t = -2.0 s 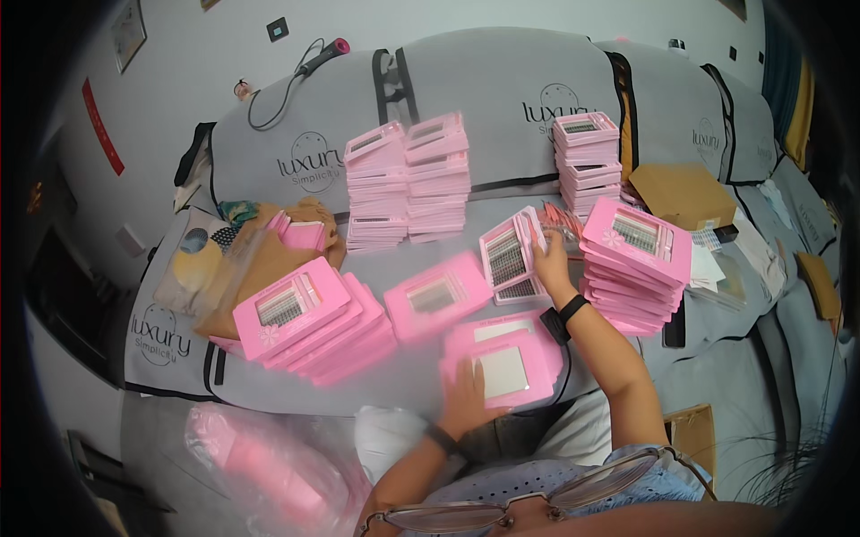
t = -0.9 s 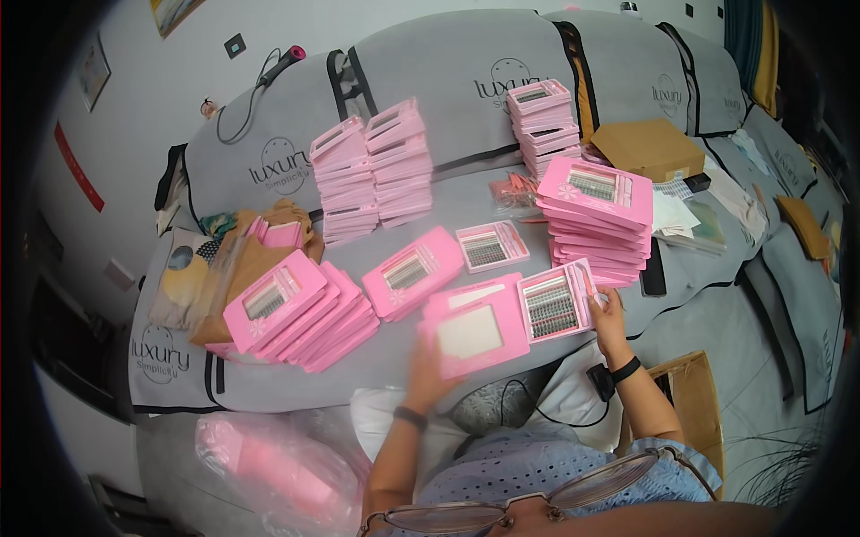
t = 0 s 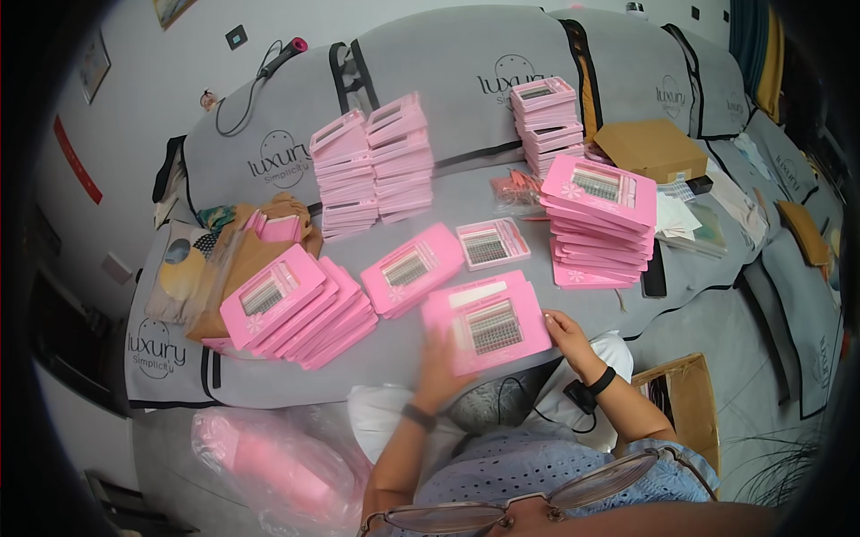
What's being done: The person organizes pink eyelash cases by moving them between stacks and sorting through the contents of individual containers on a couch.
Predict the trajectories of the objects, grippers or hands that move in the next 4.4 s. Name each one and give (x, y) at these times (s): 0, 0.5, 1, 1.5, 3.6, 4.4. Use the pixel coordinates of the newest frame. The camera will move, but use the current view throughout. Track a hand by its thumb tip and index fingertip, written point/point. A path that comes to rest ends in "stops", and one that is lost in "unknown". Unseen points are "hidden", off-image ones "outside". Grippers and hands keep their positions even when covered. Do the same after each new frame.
pink eyelash tray: (494, 326) (469, 317) (408, 262) stops
pink windowed packaging sleeve: (489, 328) (469, 320) (410, 265) stops
pink windowed packaging sleeve: (476, 290) (476, 290) (476, 290) (480, 319) (486, 330) (484, 333)
left hand: (475, 377)/(448, 327) (462, 367)/(437, 324) (401, 305)/(386, 287) (481, 355)/(468, 324) (478, 373)/(474, 350) (473, 379)/(473, 355)
right hand: (546, 319)/(540, 313) (514, 326)/(507, 315) (469, 264)/(468, 256) (502, 354)/(499, 319) (522, 246)/(525, 243) (502, 230)/(504, 233)

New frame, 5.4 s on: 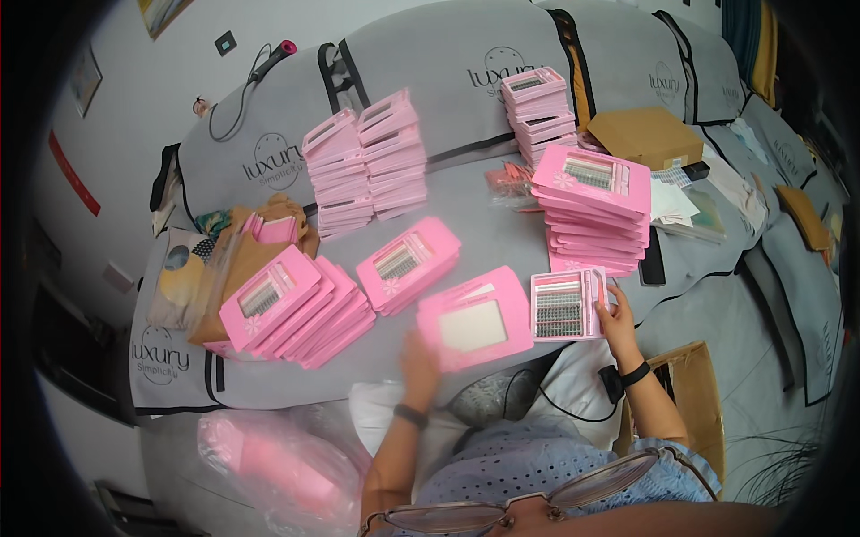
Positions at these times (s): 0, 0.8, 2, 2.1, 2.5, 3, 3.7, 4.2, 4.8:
pink eyelash tray: (568, 305) (491, 330) (393, 258) (396, 254) stops
pink windowed packaging sleeve: (474, 328) (486, 332) (400, 258) stops
stack of pink eyelash trays: (388, 121) (388, 121) (388, 121) (388, 121) (388, 121) (388, 121) (390, 123) (389, 114) (456, 162)
left hand: (435, 350)/(416, 329) (457, 353)/(436, 326) (410, 310)/(396, 283) (419, 308)/(409, 277) (431, 293)/(422, 262) (486, 354)/(482, 318) (490, 357)/(488, 320) unknown
right hand: (595, 305)/(604, 287) (537, 316)/(528, 313) (440, 241)/(450, 229) (459, 240)/(469, 229) (493, 235)/(498, 227) (414, 129)/(420, 139) (409, 122)/(410, 126) (422, 126)/(417, 118) (494, 185)/(490, 171)

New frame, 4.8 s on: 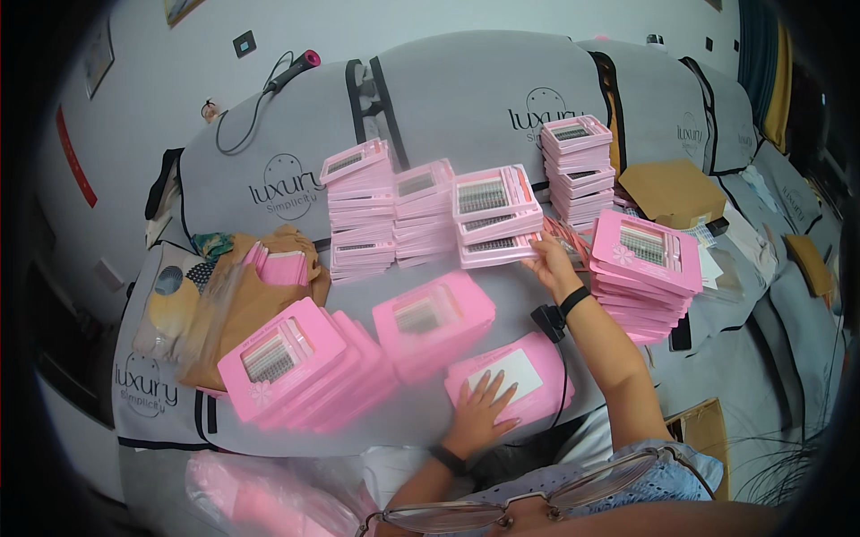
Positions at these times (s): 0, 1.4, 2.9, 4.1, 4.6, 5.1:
stack of pink eyelash trays: (497, 216) (539, 287) stops
pink windowed packaging sleeve: (508, 383) (513, 383) (516, 401) stops
left hand: (517, 421)/(515, 385) (502, 418)/(497, 392) (517, 435)/(488, 397) (505, 432)/(497, 398) (490, 428)/(494, 405) (493, 434)/(497, 409)
right hand: (531, 243)/(527, 226) (528, 418)/(524, 387) (498, 398)/(493, 369) (528, 428)/(518, 402) (528, 426)/(521, 409) (493, 399)/(492, 366)

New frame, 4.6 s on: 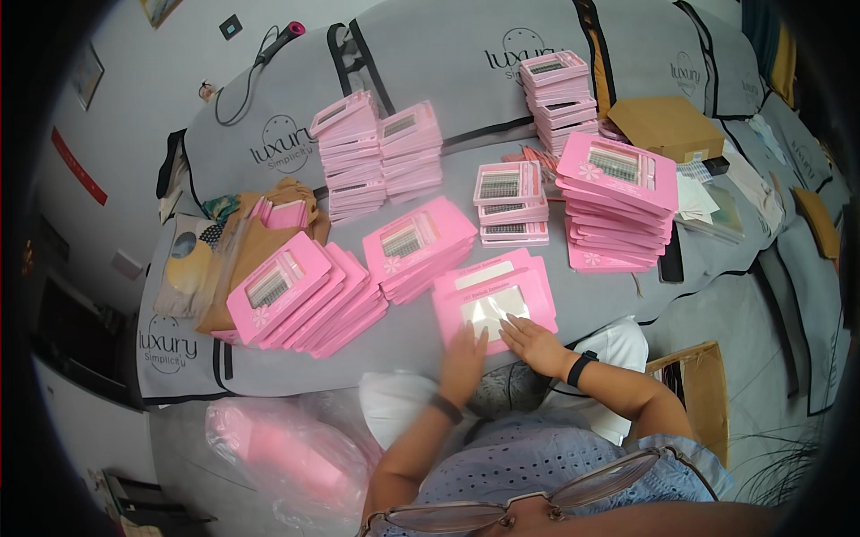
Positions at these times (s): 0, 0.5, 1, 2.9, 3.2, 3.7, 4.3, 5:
pink eyelash tray: (507, 184) (507, 184) (507, 184) (533, 298) (522, 306) (474, 309) (476, 322) (482, 336)
pink windowed packaging sleeve: (496, 315) (494, 319) (490, 312) (476, 309) (470, 319) (462, 314) (466, 326) (471, 338)
left hand: (479, 354)/(482, 329) (481, 359)/(484, 333) (482, 353)/(472, 324) (447, 335)/(421, 316) (428, 337)/(418, 318) (422, 340)/(407, 318) (423, 347)/(410, 326) (425, 356)/(417, 335)
right hand: (514, 351)/(506, 333) (481, 324)/(481, 292) (537, 191)/(539, 187) (570, 311)/(569, 294) (558, 316)/(555, 298) (531, 314)/(521, 298) (526, 313)/(523, 305) (522, 296)/(517, 304)

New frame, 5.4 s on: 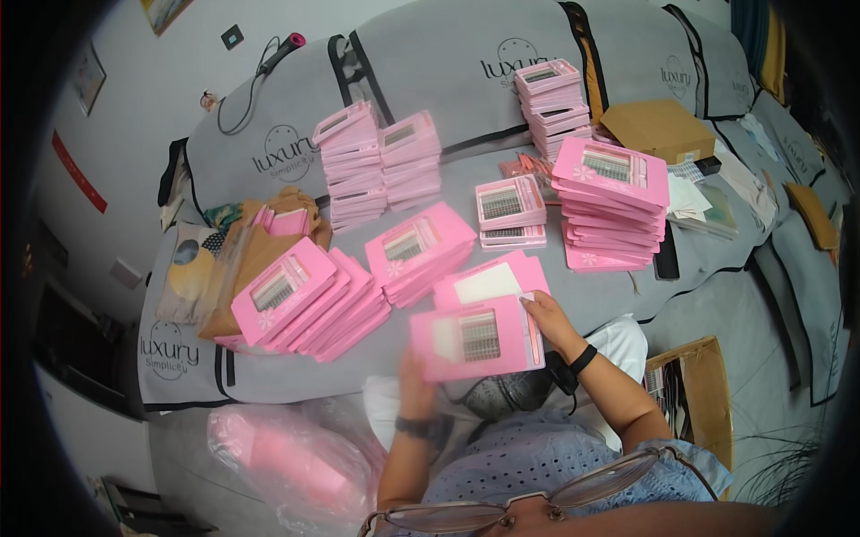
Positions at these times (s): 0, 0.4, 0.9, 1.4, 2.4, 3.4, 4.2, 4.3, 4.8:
pink eyelash tray: (482, 337) (483, 334) (479, 328) (467, 319) (414, 245) stops
pink windowed packaging sleeve: (472, 338) (473, 336) (469, 332) (471, 319) (420, 247) stops
pink windowed packaging sleeve: (488, 282) (488, 282) (488, 282) (488, 282) (498, 300) (497, 314) (499, 318) (495, 316) (475, 321)
left hand: (426, 360)/(419, 338) (428, 360)/(422, 339) (427, 356)/(420, 337) (427, 347)/(423, 331) (429, 302)/(390, 288) (486, 356)/(487, 335) (491, 360)/(489, 337) (485, 361)/(483, 336) (469, 362)/(465, 340)
right hand: (523, 300)/(516, 299) (521, 295)/(519, 300) (522, 301)/(518, 290) (526, 304)/(504, 302) (516, 333)/(515, 306) (521, 349)/(512, 335) (522, 240)/(525, 232) (537, 214)/(542, 209) (533, 202)/(534, 203)

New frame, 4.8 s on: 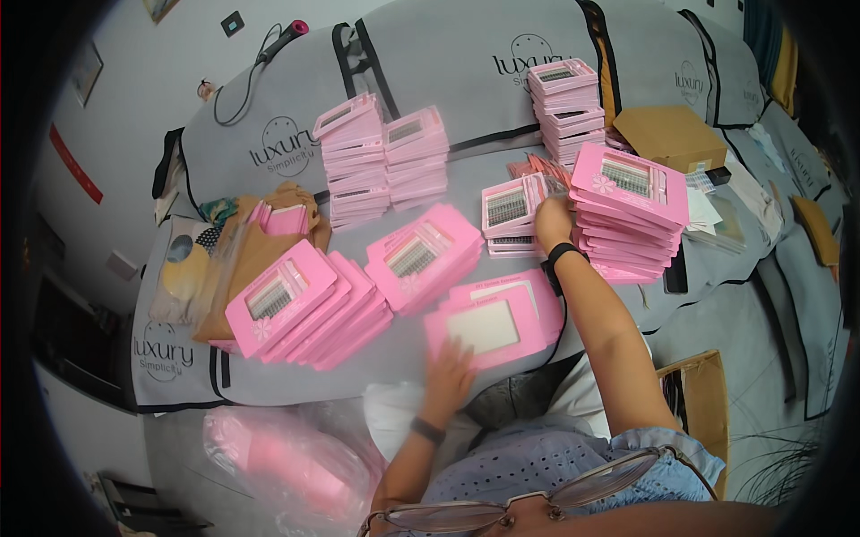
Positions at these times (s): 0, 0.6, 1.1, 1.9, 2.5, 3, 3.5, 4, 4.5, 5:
stack of pink eyelash trays: (511, 236) (511, 236) (511, 236) (511, 236) (534, 256) (532, 223) stops
pink eyelash tray: (515, 204) (515, 221) (530, 237) (525, 233) (523, 214) (587, 280) (583, 304) (568, 315) (503, 330) (475, 302)
pink windowed packaging sleeve: (484, 329) (495, 325) (495, 325) (495, 325) (495, 325) (495, 325) (487, 328) (485, 333) (495, 331) (471, 304)
left hand: (475, 371)/(472, 348) (504, 285)/(492, 274) (514, 262)/(503, 242) (516, 272)/(514, 262) (513, 273)/(516, 265) (524, 259)/(526, 247) (443, 347)/(419, 332) (441, 349)/(432, 333) (449, 352)/(437, 335) (439, 340)/(413, 312)
right hand: (547, 205)/(548, 206) (547, 208)/(545, 215) (561, 239)/(554, 241) (551, 224)/(558, 212) (565, 208)/(561, 196) (631, 291)/(624, 274) (614, 314)/(612, 298) (595, 316)/(586, 304) (556, 332)/(545, 320) (527, 313)/(516, 312)

